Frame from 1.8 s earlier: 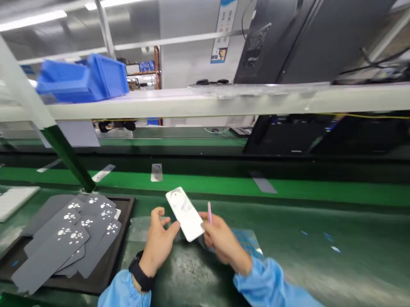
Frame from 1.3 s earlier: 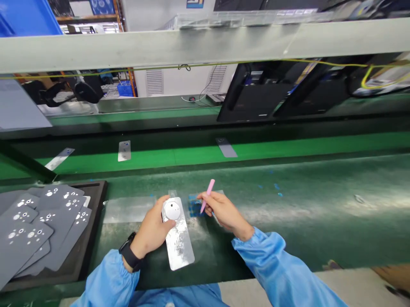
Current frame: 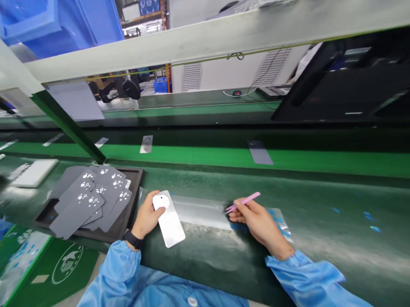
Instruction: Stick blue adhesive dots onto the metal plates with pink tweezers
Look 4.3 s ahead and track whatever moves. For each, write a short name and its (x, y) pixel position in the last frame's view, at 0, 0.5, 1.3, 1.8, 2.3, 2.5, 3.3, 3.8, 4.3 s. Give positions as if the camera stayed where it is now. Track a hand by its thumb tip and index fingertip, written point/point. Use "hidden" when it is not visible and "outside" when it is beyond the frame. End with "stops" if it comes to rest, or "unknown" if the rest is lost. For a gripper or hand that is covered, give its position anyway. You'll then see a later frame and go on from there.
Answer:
pink tweezers: (243, 201) (251, 206) (265, 216) (189, 190) (182, 190) (202, 185) (188, 196) (188, 195) (187, 191)
clear sheet of blue adhesive dots: (263, 222) (281, 235) (315, 262) (214, 215) (192, 203) (174, 199) (171, 194) stops
silver and gray metal plate: (168, 219) (120, 242) (119, 215) (110, 210) (127, 218) (149, 215) (162, 220) (165, 224) (168, 229)
left hand: (163, 208)/(160, 192) (119, 246)/(115, 224) (119, 212)/(120, 199) (112, 207)/(108, 194) (127, 211)/(124, 202) (146, 207)/(145, 199) (159, 214)/(162, 195) (163, 220)/(166, 202) (170, 228)/(170, 212)

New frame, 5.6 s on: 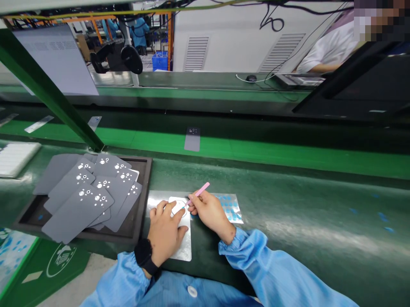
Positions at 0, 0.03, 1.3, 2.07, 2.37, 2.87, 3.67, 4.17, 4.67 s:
pink tweezers: (198, 193) (198, 193) (198, 211) (207, 202) (185, 191) (163, 129) (197, 270) (202, 194) (202, 195)
silver and gray metal plate: (181, 229) (181, 229) (182, 226) (179, 235) (178, 242) (178, 124) stops
silver and gray metal plate: (193, 139) (193, 139) (193, 139) (193, 139) (193, 139) (153, 135) (186, 248) (179, 239) (178, 239)
left hand: (184, 227)/(185, 211) (184, 227)/(185, 211) (184, 223)/(184, 210) (185, 229)/(179, 215) (187, 230)/(181, 216) (175, 216)/(180, 209) (177, 219)/(168, 200) (171, 217)/(171, 202) (174, 229)/(179, 214)
right hand: (188, 195)/(189, 199) (188, 194)/(189, 199) (189, 209)/(185, 213) (198, 198)/(193, 203) (185, 207)/(185, 203) (174, 134)/(167, 134) (201, 254)/(187, 259) (191, 199)/(192, 204) (193, 201)/(194, 204)

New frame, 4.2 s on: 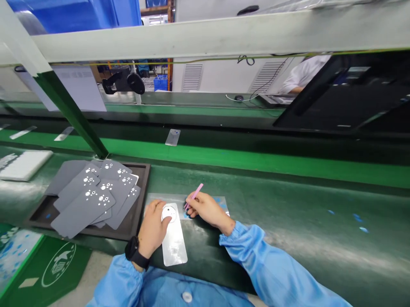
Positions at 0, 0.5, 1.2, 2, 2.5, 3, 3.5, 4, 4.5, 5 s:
pink tweezers: (194, 195) (195, 197) (196, 197) (185, 197) (185, 198) (185, 198) (194, 210) (191, 219) stops
left hand: (166, 217)/(167, 203) (169, 229)/(175, 215) (173, 232)/(175, 220) (173, 232)/(174, 224) (173, 232)/(174, 224) (174, 232)/(179, 222) stops
right hand: (185, 200)/(186, 205) (187, 203)/(187, 206) (184, 200)/(188, 205) (178, 203)/(180, 209) (177, 204)/(179, 209) (177, 204)/(179, 209) (182, 213)/(183, 219) (180, 216)/(180, 222) stops

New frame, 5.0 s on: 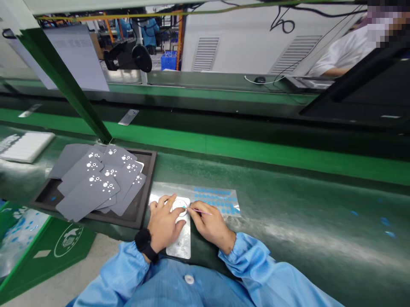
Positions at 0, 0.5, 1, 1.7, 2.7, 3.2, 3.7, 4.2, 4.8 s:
pink tweezers: (200, 211) (184, 193) (213, 127) (237, 167) (208, 173) (207, 174) (208, 183) (200, 191) (200, 190)
silver and gray metal plate: (179, 228) (179, 231) (194, 142) (120, 127) stops
silver and gray metal plate: hidden hidden hidden (112, 170) (184, 226) (183, 229) stops
left hand: (181, 220)/(184, 211) (184, 222)/(179, 209) (130, 182)/(122, 173) (97, 169)/(103, 162) (175, 208)/(177, 205) (183, 212)/(186, 203) (189, 218)/(188, 202) (188, 223)/(188, 205) (189, 222)/(187, 207)
right hand: (188, 208)/(188, 214) (185, 203)/(185, 203) (201, 137)/(204, 134) (227, 173)/(220, 177) (200, 176)/(201, 179) (199, 177)/(200, 180) (199, 183)/(201, 186) (192, 194)/(193, 198) (191, 193)/(193, 197)

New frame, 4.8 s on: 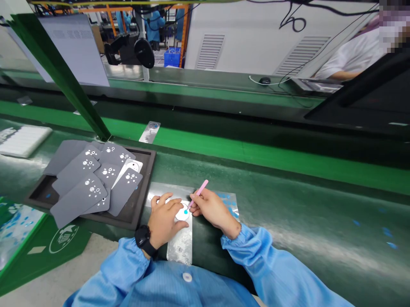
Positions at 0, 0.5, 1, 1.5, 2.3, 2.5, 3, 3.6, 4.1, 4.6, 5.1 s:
pink tweezers: (199, 193) (198, 193) (200, 196) (202, 205) (199, 215) (199, 216) (184, 201) (219, 135) (222, 186) (208, 182) (206, 183)
silver and gray metal plate: (180, 233) (181, 233) (184, 234) (184, 233) (184, 232) (184, 232) (182, 243) (203, 133) stops
silver and gray metal plate: (127, 171) (127, 171) (127, 171) (127, 171) (127, 171) (127, 171) (127, 171) (127, 174) (121, 187) (179, 222) (180, 223)
left hand: (186, 224)/(185, 209) (187, 225)/(184, 213) (184, 223)/(186, 217) (184, 222)/(187, 218) (185, 220)/(186, 217) (185, 220)/(186, 217) (185, 231)/(179, 214) (127, 193)/(123, 182) (113, 183)/(117, 175) (165, 209)/(174, 205) (173, 208)/(176, 200)
right hand: (189, 195)/(191, 199) (190, 196)/(191, 200) (191, 198)/(192, 202) (190, 205)/(190, 212) (191, 213)/(189, 218) (191, 214)/(188, 219) (188, 208)/(184, 208) (207, 143)/(211, 140) (212, 186)/(206, 190) (199, 186)/(199, 189) (197, 186)/(199, 191)

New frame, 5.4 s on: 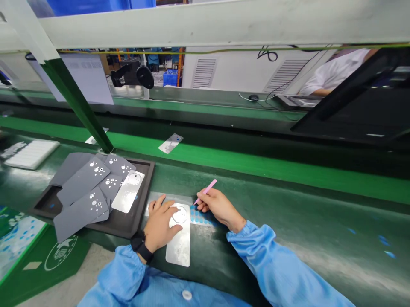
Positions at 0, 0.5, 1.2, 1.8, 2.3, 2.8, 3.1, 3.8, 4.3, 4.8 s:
pink tweezers: (206, 191) (198, 198) (197, 199) (200, 206) (200, 212) (200, 217) (201, 212) (196, 157) (199, 171) (203, 188)
silver and gray metal plate: (179, 235) (178, 236) (178, 235) (179, 234) (179, 233) (179, 233) (179, 233) (190, 187) (185, 138) (185, 138)
left hand: (178, 227)/(179, 212) (182, 231)/(181, 215) (182, 231)/(183, 218) (182, 231)/(185, 221) (181, 230)/(186, 220) (181, 230)/(184, 220) (181, 230)/(183, 220) (156, 216)/(154, 207) (117, 194)/(110, 185) (134, 193)/(133, 185)
right hand: (194, 194)/(197, 200) (188, 202)/(188, 208) (188, 203)/(188, 208) (189, 208)/(188, 214) (188, 211)/(184, 218) (189, 215)/(186, 219) (191, 212)/(188, 218) (194, 167)/(192, 167) (190, 181)/(192, 179) (196, 197)/(194, 201)

